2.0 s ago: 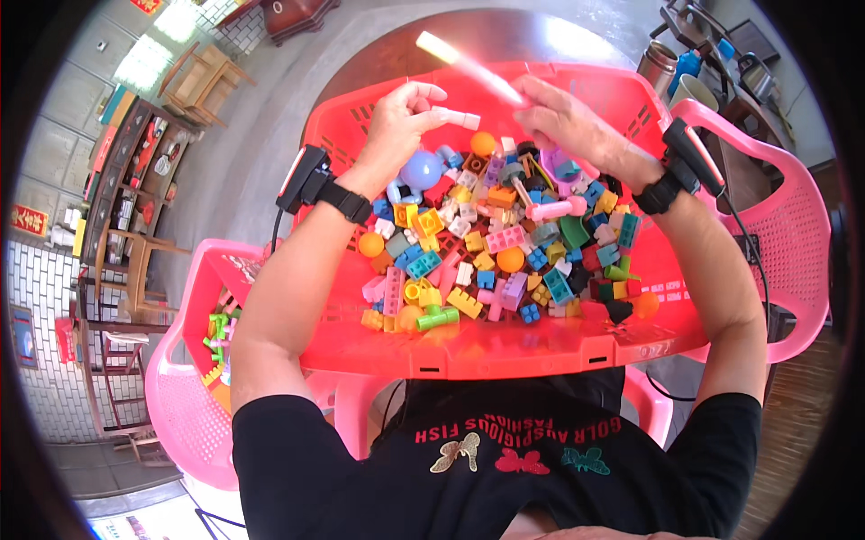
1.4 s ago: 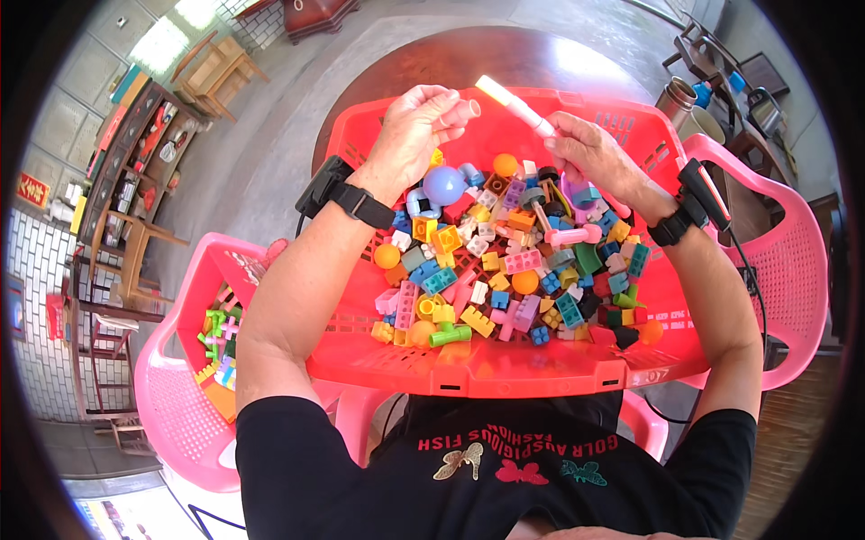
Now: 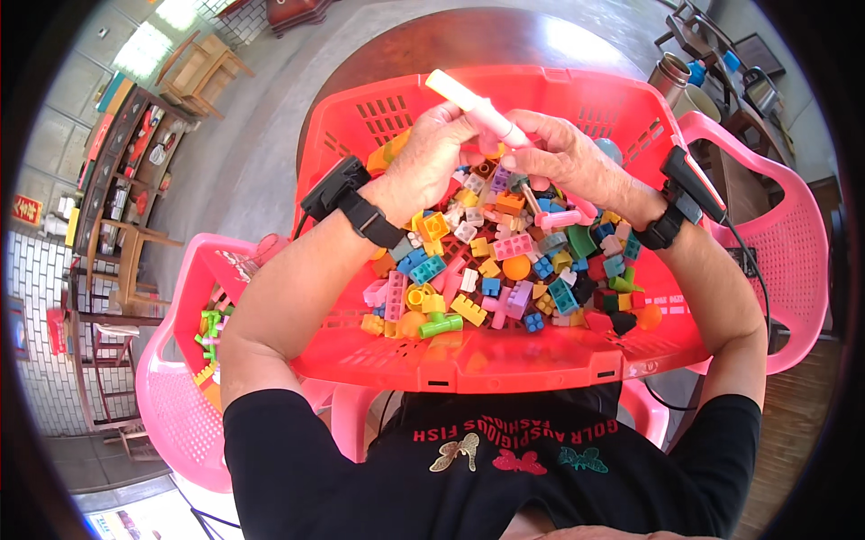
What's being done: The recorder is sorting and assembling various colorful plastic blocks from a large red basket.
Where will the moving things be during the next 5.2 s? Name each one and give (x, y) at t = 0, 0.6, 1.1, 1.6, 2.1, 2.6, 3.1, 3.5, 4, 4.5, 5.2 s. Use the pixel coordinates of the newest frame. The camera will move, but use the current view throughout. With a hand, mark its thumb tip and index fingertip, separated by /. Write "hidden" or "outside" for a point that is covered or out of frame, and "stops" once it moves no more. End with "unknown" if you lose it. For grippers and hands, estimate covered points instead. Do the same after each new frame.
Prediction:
long pink segmented tube: (520, 142) (518, 137) (520, 136) (531, 122) (478, 137) (423, 162) (423, 161) (419, 175) (426, 172) (420, 170) (416, 179)
short pink tube piece: (473, 132) (416, 62) (425, 66) (422, 53) hidden hidden hidden hidden hidden hidden hidden
left hand: (482, 105)/(494, 111) (414, 59)/(417, 54) (440, 68)/(437, 47) (442, 58)/(437, 32) (433, 67)/(454, 78) (468, 100)/(473, 127) (472, 112)/(466, 134) (478, 159)/(455, 148) (473, 156)/(455, 145) (469, 149)/(447, 142) (472, 157)/(455, 148)
right hand: (507, 154)/(498, 147) (510, 140)/(523, 158) (516, 138)/(528, 161) (521, 127)/(538, 141) (551, 124)/(547, 116) (569, 164)/(559, 153) (576, 163)/(572, 155) (546, 179)/(558, 172) (546, 195)/(545, 170) (532, 206)/(505, 180) (546, 187)/(527, 169)

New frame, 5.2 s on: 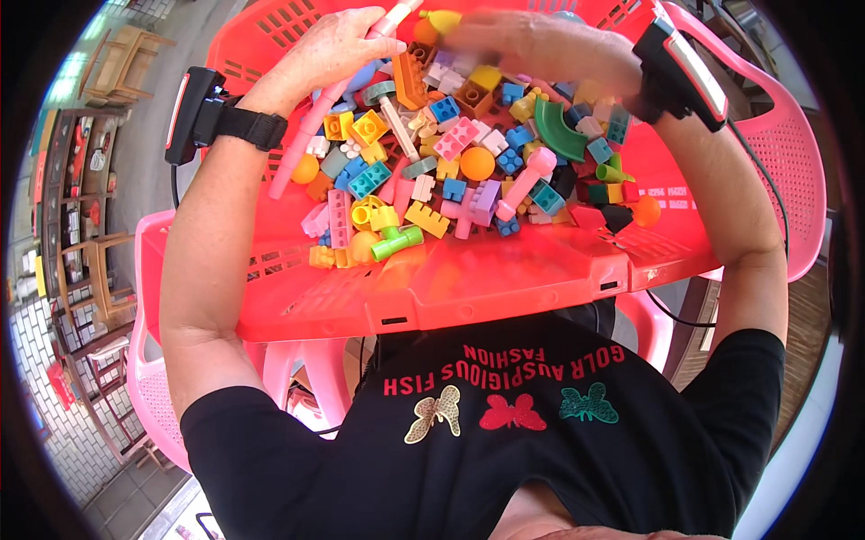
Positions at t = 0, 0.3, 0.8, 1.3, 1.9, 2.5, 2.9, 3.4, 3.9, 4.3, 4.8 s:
long pink segmented tube: (338, 84) (339, 83) (341, 84) (333, 86) (377, 46) (340, 26) outside outside outside outside outside
short pink tube piece: hidden hidden hidden hidden (522, 16) (484, 32) (507, 87) (490, 19) outside outside outside
left hand: (400, 45)/(380, 41) (400, 49)/(379, 43) (410, 45)/(388, 39) (413, 30)/(387, 31) outside outside outside outside outside outside outside
right hand: (497, 63)/(470, 45) (543, 91)/(524, 81) (564, 77)/(532, 67) (574, 100)/(542, 80) outside (487, 10)/(479, 13) (449, 61)/(452, 77) outside outside outside outside

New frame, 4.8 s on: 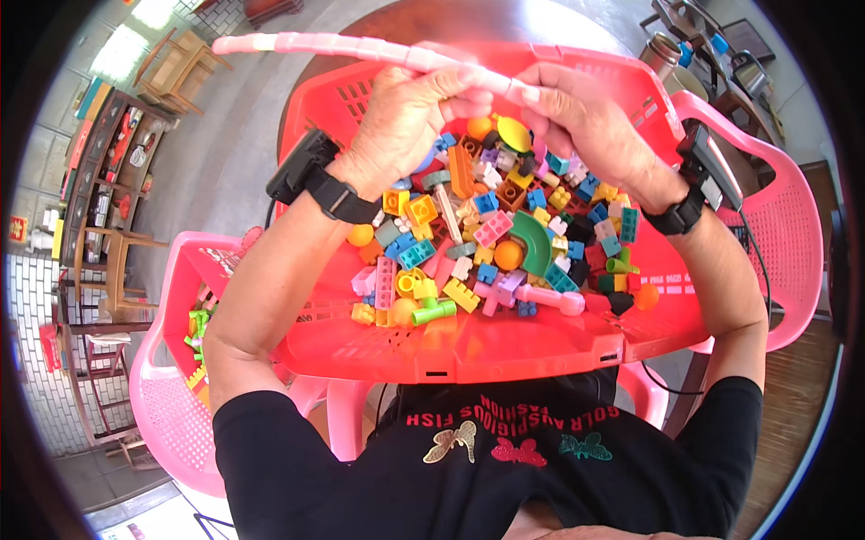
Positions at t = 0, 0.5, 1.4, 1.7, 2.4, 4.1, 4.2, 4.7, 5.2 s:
long pink segmented tube: (392, 51) (472, 91) (601, 174) (601, 177) (608, 183) (488, 73) (491, 71) (514, 87) (528, 95)
short pink tube piece: (526, 94) (473, 207) hidden hidden hidden hidden hidden hidden hidden
green T-shaped tube connector: (622, 265) (622, 265) (622, 265) (622, 265) (622, 265) hidden hidden (532, 211) (485, 122)
red sloped block: hidden hidden (601, 304) (601, 304) (601, 304) hidden hidden (510, 225) (487, 142)
green curved block: (532, 240) (532, 240) (500, 164) (465, 133) hidden hidden hidden hidden hidden
left hand: (459, 68)/(470, 59) (497, 129)/(488, 124) (486, 256)/(524, 234) (471, 185)/(509, 180) (513, 269)/(546, 272) (617, 291)/(626, 278) (582, 289)/(595, 279) (501, 240)/(518, 221) (485, 158)/(498, 132)
right hand: (523, 88)/(513, 104) (527, 125)/(506, 85) (534, 67)/(534, 83) (527, 72)/(530, 85) (525, 88)/(530, 98) (468, 89)/(473, 81) (470, 89)/(474, 79) (497, 102)/(494, 88) (521, 100)/(525, 102)

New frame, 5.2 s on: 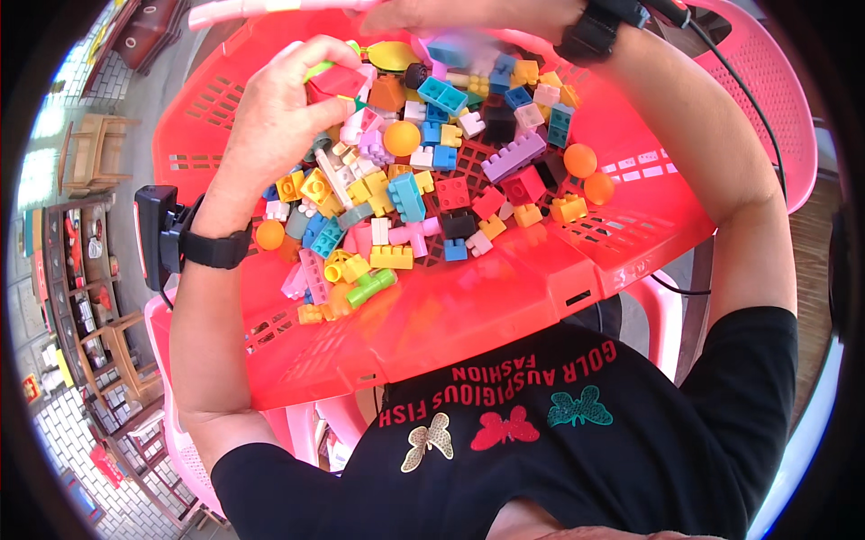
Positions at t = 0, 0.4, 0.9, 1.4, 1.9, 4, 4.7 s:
long pink segmented tube: (365, 7) (441, 16) outside (335, 13) (337, 4) (350, 25) (354, 24)
green T-shaped tube connector: (331, 61) hidden hidden hidden (445, 190) (192, 37) (195, 37)
long purple brick: (514, 157) (514, 157) (514, 157) (514, 157) (492, 215) (484, 237) (484, 237)
left hand: (346, 100)/(350, 64) (428, 157)/(444, 147) (491, 131)/(526, 127) (463, 135)/(458, 132) (439, 202)/(457, 190) (173, 44)/(185, 27) (182, 40)/(191, 20)
right hand: (357, 17)/(367, 16) (341, 1)/(361, 4) (311, 35)/(319, 23) (307, 51)/(304, 34) (308, 38)/(311, 26) (329, 39)/(347, 46) (330, 36)/(342, 44)

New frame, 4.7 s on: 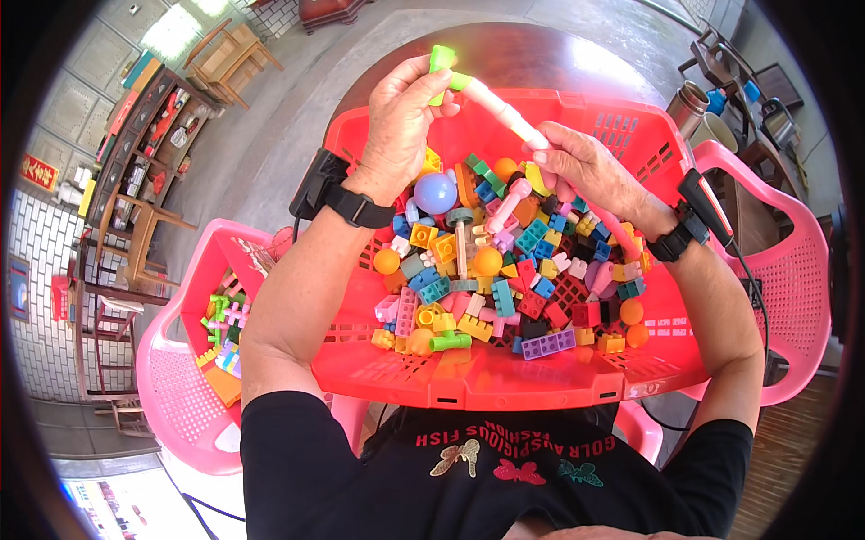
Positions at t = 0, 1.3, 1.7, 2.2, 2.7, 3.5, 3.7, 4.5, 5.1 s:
long pink segmented tube: (551, 154) (503, 207) (519, 197) (538, 184) (620, 149) (617, 144) (618, 146) (499, 165) (451, 144)
green T-shaped tube connector: (445, 73) (455, 197) (461, 195) (467, 179) (576, 117) (738, 51) (737, 58) (524, 19) (480, 1)
left hand: (442, 71)/(452, 58) (536, 147)/(549, 145) (559, 215)/(569, 197) (551, 176)/(568, 141) (576, 202)/(583, 190) (571, 191)/(566, 206) (572, 190)/(565, 198) (502, 108)/(533, 123) (464, 90)/(468, 97)
right hand: (535, 154)/(534, 160) (505, 225)/(493, 222) (495, 253)/(478, 240) (499, 241)/(483, 223) (667, 54)/(643, 52) (714, 58)/(687, 57) (712, 61)/(687, 63) (578, 135)/(577, 112) (568, 209)/(559, 185)

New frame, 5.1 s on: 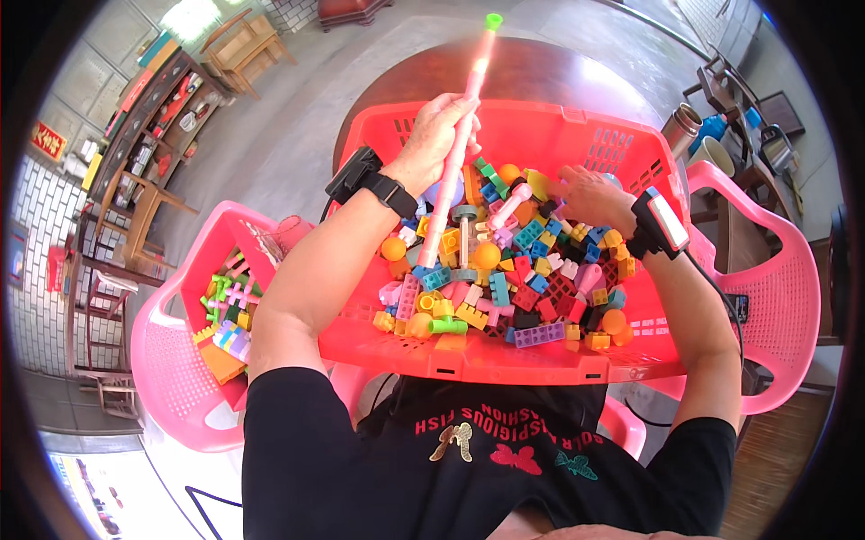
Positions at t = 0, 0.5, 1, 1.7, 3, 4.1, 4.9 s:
long pink segmented tube: (457, 148) (275, 106) (228, 342) hidden hidden hidden hidden
long yellow block: (421, 166) (421, 166) (421, 166) (421, 166) (421, 166) (463, 146) (501, 180)
left hand: (472, 100)/(475, 107) (271, 84)/(278, 86) (213, 298)/(216, 303) (252, 166)/(247, 157) (424, 157)/(437, 150) (456, 135)/(457, 108) (492, 193)/(493, 164)
right hand: (560, 215)/(553, 193) (562, 214)/(554, 191) (567, 210)/(558, 188) (561, 211)/(556, 189) (527, 206)/(531, 200) (487, 164)/(489, 134) (530, 186)/(530, 162)

